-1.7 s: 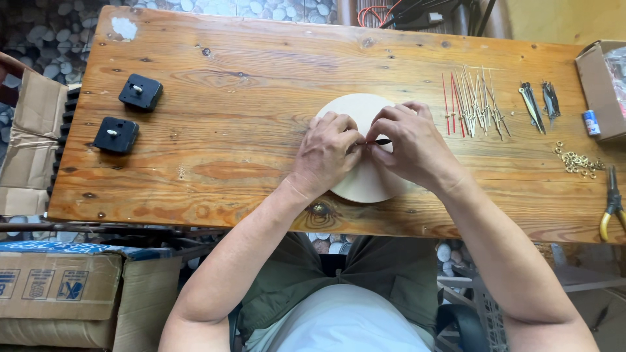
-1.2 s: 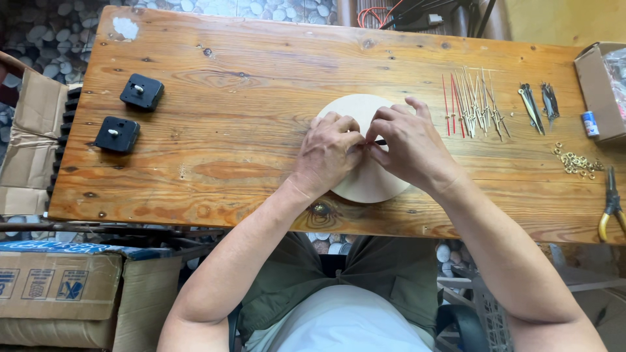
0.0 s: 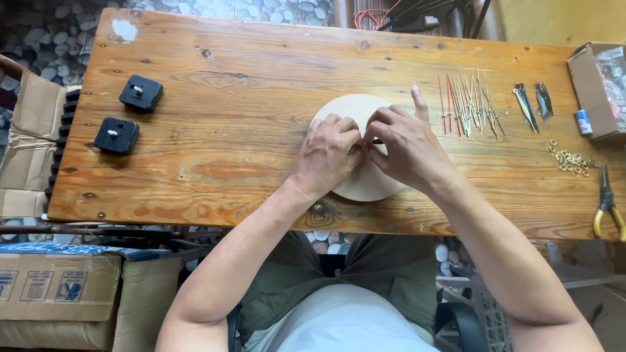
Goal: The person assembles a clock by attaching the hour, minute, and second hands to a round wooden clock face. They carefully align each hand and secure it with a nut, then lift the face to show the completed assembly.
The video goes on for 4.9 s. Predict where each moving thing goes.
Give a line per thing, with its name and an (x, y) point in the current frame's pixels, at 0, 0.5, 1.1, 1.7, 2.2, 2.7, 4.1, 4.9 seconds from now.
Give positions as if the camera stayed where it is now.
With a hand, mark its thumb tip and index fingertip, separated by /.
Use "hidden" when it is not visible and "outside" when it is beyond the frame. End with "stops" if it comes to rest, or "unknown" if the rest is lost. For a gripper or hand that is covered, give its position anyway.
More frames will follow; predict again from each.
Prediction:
black hour hand: (378, 142) (375, 145) (379, 136) (379, 136) (360, 125) (362, 124) stops
left hand: (358, 148)/(356, 148) (361, 146)/(357, 148) (355, 148)/(354, 135) (347, 158)/(342, 156) (356, 140)/(331, 102) (356, 137)/(332, 103) (357, 139)/(353, 138) (357, 138)/(354, 137)
right hand: (369, 149)/(370, 143) (372, 148)/(372, 145) (371, 161)/(379, 156) (382, 145)/(384, 143) (371, 143)/(371, 142) (365, 142)/(368, 140) stops

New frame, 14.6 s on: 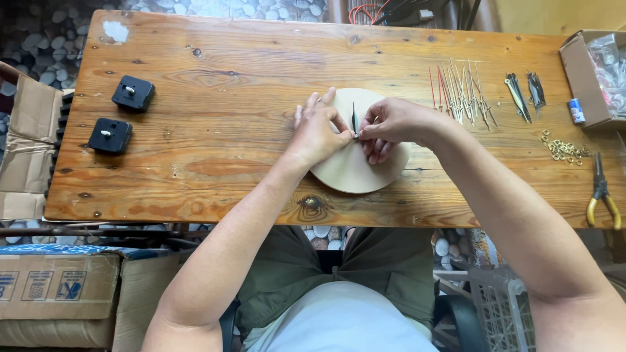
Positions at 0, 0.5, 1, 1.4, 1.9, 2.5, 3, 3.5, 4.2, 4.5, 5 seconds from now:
black hour hand: (354, 120) (354, 121) (354, 120) (353, 118) (354, 117) (354, 118) (352, 118) (352, 120) (359, 120) (374, 118) (374, 118)
left hand: (350, 136)/(346, 133) (351, 136)/(346, 134) (350, 136)/(345, 133) (350, 138)/(345, 132) (350, 138)/(345, 133) (351, 138)/(346, 132) (351, 138)/(347, 133) (351, 138)/(347, 132) (355, 142)/(345, 128) (342, 148)/(321, 113) (343, 185)/(312, 102)
right hand: (355, 139)/(363, 139) (355, 139)/(363, 139) (356, 139)/(363, 139) (357, 140)/(364, 139) (357, 140)/(363, 139) (357, 140)/(363, 139) (355, 140)/(363, 140) (357, 140)/(362, 139) (361, 138)/(363, 138) (389, 130)/(402, 110) (406, 117)/(411, 106)

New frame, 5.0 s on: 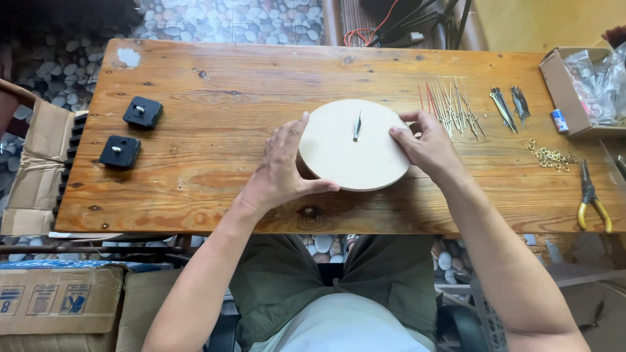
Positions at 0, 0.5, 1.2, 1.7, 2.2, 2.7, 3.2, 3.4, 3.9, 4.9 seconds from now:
round wooden clock face: (355, 145) (362, 132) (362, 133) (356, 135) (349, 152) stops
left hand: (339, 192)/(307, 115) (333, 169)/(302, 106) (310, 163)/(302, 103) (315, 186)/(306, 105) (315, 200)/(317, 139) (339, 162)/(341, 155) (343, 154)/(343, 152) (344, 153)/(345, 151) (345, 154)/(344, 153) (345, 153)/(344, 157)
right hand: (397, 128)/(401, 118) (416, 116)/(411, 111) (423, 120)/(419, 116) (410, 129)/(416, 115) (388, 160)/(402, 138) (367, 151)/(370, 150) (358, 153)/(362, 155) stops

